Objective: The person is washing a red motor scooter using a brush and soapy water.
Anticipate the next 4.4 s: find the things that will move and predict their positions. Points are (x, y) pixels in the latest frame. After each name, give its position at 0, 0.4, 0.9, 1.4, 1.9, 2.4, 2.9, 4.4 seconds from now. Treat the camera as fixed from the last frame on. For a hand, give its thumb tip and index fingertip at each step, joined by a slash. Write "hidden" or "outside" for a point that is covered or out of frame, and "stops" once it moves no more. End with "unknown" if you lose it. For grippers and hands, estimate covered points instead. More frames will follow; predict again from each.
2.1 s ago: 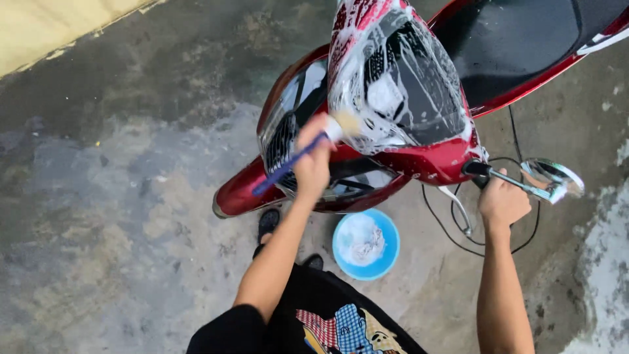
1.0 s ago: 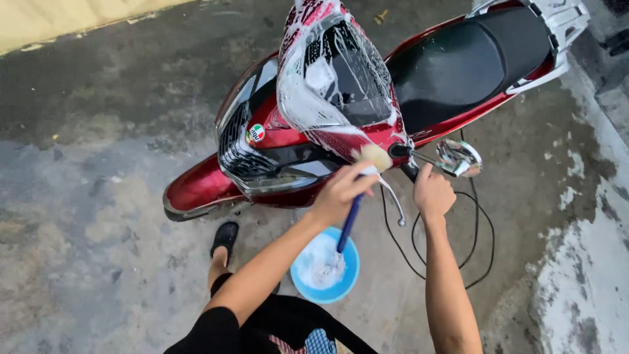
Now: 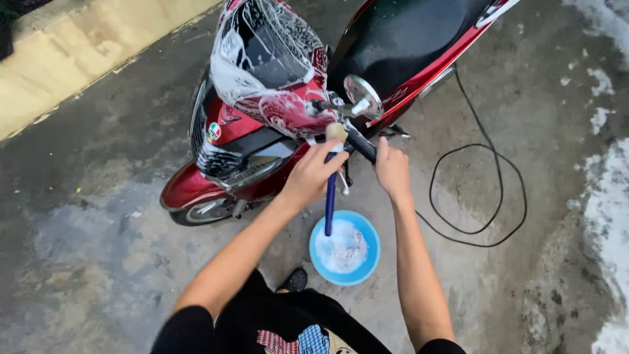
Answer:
blue-handled round brush: (332, 178) (317, 166) (297, 161) (332, 174) (361, 178) (371, 192) (384, 214) (297, 254)
left hand: (325, 159)/(332, 142) (322, 148)/(328, 131) (316, 150)/(320, 136) (347, 162)/(352, 150) (372, 175)/(378, 165) (378, 186)/(390, 172) (382, 197)/(394, 181) (315, 252)/(324, 241)
right hand: (382, 139)/(376, 164) (389, 142)/(380, 165) (396, 144)/(385, 168) (387, 145)/(369, 162) (387, 140)/(366, 144) (396, 142)/(370, 136) (402, 151)/(376, 148) (350, 272)/(371, 239)

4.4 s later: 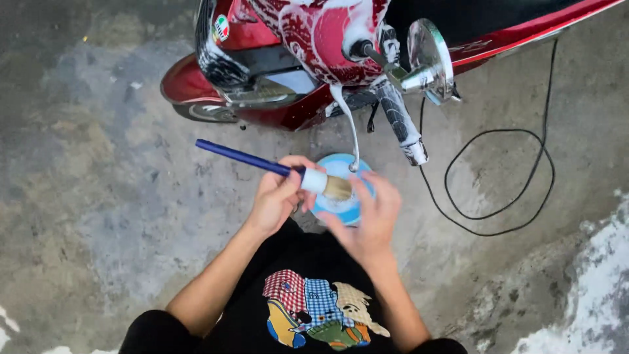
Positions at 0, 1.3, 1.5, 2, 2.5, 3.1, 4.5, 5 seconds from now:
blue-handled round brush: (274, 167) (325, 192) (342, 194) (314, 223) (320, 213) (336, 218) (345, 141) (337, 141)
left hand: (295, 171)/(309, 164) (357, 219)/(365, 211) (369, 223)/(373, 218) (324, 230)/(321, 230) (325, 213)/(325, 210) (341, 218)/(341, 216) (366, 133)/(375, 108) (344, 133)/(361, 108)
right hand: (327, 205)/(363, 173) (362, 226)/(369, 197) (369, 227)/(372, 208) (313, 268)/(303, 269) (290, 315)/(280, 309) (314, 293)/(309, 288) (529, 131)/(524, 165) (517, 114)/(512, 149)

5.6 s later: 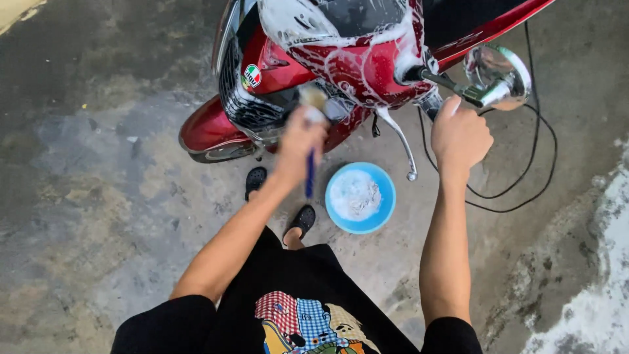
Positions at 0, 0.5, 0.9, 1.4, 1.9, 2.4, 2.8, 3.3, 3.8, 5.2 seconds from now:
blue-handled round brush: (312, 143) (307, 141) (256, 137) (262, 144) (215, 120) (257, 140) (256, 100) (265, 89) (240, 43) (244, 75)
left hand: (318, 123)/(321, 119) (309, 126)/(312, 117) (260, 122)/(255, 115) (267, 123)/(264, 113) (234, 106)/(234, 100) (267, 120)/(265, 111) (270, 89)/(267, 80) (269, 65)/(265, 57) (253, 45)/(252, 39) (262, 66)/(258, 56)
right hand: (456, 98)/(455, 124) (458, 94)/(458, 122) (459, 92)/(458, 122) (466, 88)/(467, 120) (470, 89)/(472, 120) (473, 89)/(472, 119) (471, 87)/(473, 119) (473, 86)/(473, 119) (468, 91)/(467, 121) (465, 88)/(464, 115)

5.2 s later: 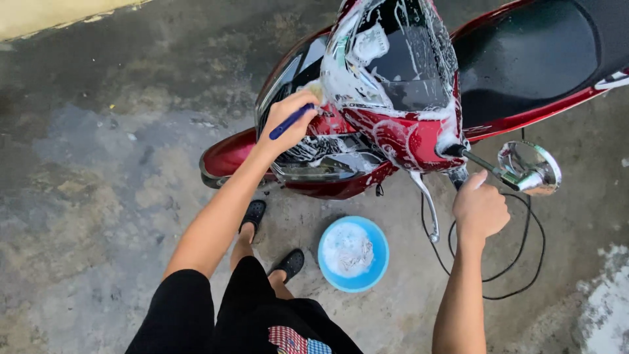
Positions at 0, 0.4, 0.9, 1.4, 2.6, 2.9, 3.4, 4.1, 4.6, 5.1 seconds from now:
blue-handled round brush: (299, 113) (294, 119) (271, 108) (297, 123) (321, 141) (311, 125) (340, 181) (330, 180) (309, 194) (365, 197)
left hand: (316, 110)/(315, 101) (312, 122)/(314, 115) (296, 107)/(298, 91) (311, 121)/(318, 110) (343, 146)/(346, 137) (336, 123)/(335, 114) (357, 175)/(359, 167) (344, 178)/(348, 159) (318, 188)/(318, 172) (371, 190)/(373, 173)
right hand: (483, 172)/(477, 195) (484, 172)/(476, 194) (484, 171)/(477, 196) (484, 170)/(478, 194) (480, 174)/(472, 197) (479, 173)/(471, 196) (476, 180)/(466, 199) (475, 182)/(467, 197) (477, 184)/(471, 202) (478, 173)/(473, 195)

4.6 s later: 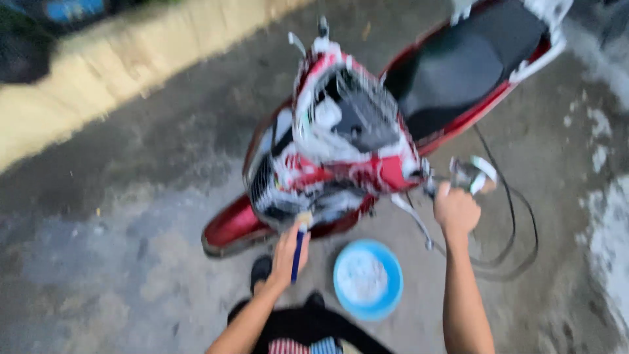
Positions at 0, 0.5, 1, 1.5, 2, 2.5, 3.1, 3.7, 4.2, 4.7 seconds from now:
blue-handled round brush: (300, 245) (349, 231) (347, 220) (315, 256) (255, 259) (313, 275) (366, 252) (382, 248) (374, 252) (349, 267)
left hand: (306, 236)/(301, 222) (352, 223)/(347, 208) (353, 211)/(345, 200) (318, 244)/(310, 235) (268, 245)/(268, 242) (317, 262)/(311, 255) (369, 242)/(358, 234) (385, 234)/(374, 223) (372, 240)/(360, 228) (352, 257)/(339, 246)
right hand: (446, 184)/(449, 201) (440, 175)/(446, 195) (433, 177)/(440, 196) (433, 205)/(446, 216) (426, 231)/(439, 235) (426, 226)/(436, 228) (430, 221)/(440, 221) (423, 224)/(431, 221) stops

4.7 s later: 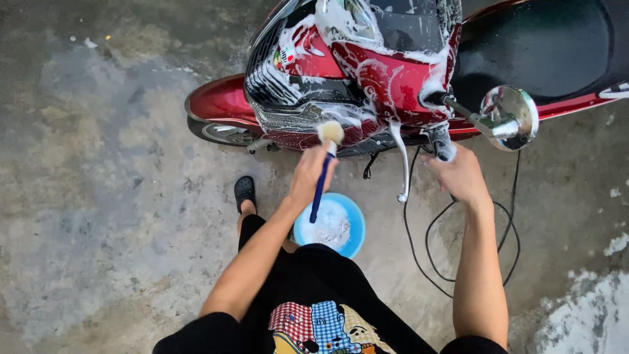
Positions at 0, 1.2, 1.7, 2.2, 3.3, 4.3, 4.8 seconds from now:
blue-handled round brush: (324, 169) (277, 163) (325, 157) (332, 133) (219, 161) outside outside
left hand: (332, 161)/(326, 142) (287, 152)/(277, 140) (334, 147)/(326, 132) (348, 119)/(342, 108) (236, 145)/(229, 140) outside outside
right hand: (425, 160)/(433, 160) (425, 158)/(430, 157) (422, 157)/(429, 157) (419, 154)/(431, 158) (420, 153)/(433, 150) (271, 229)/(271, 228) (214, 230)/(211, 228)

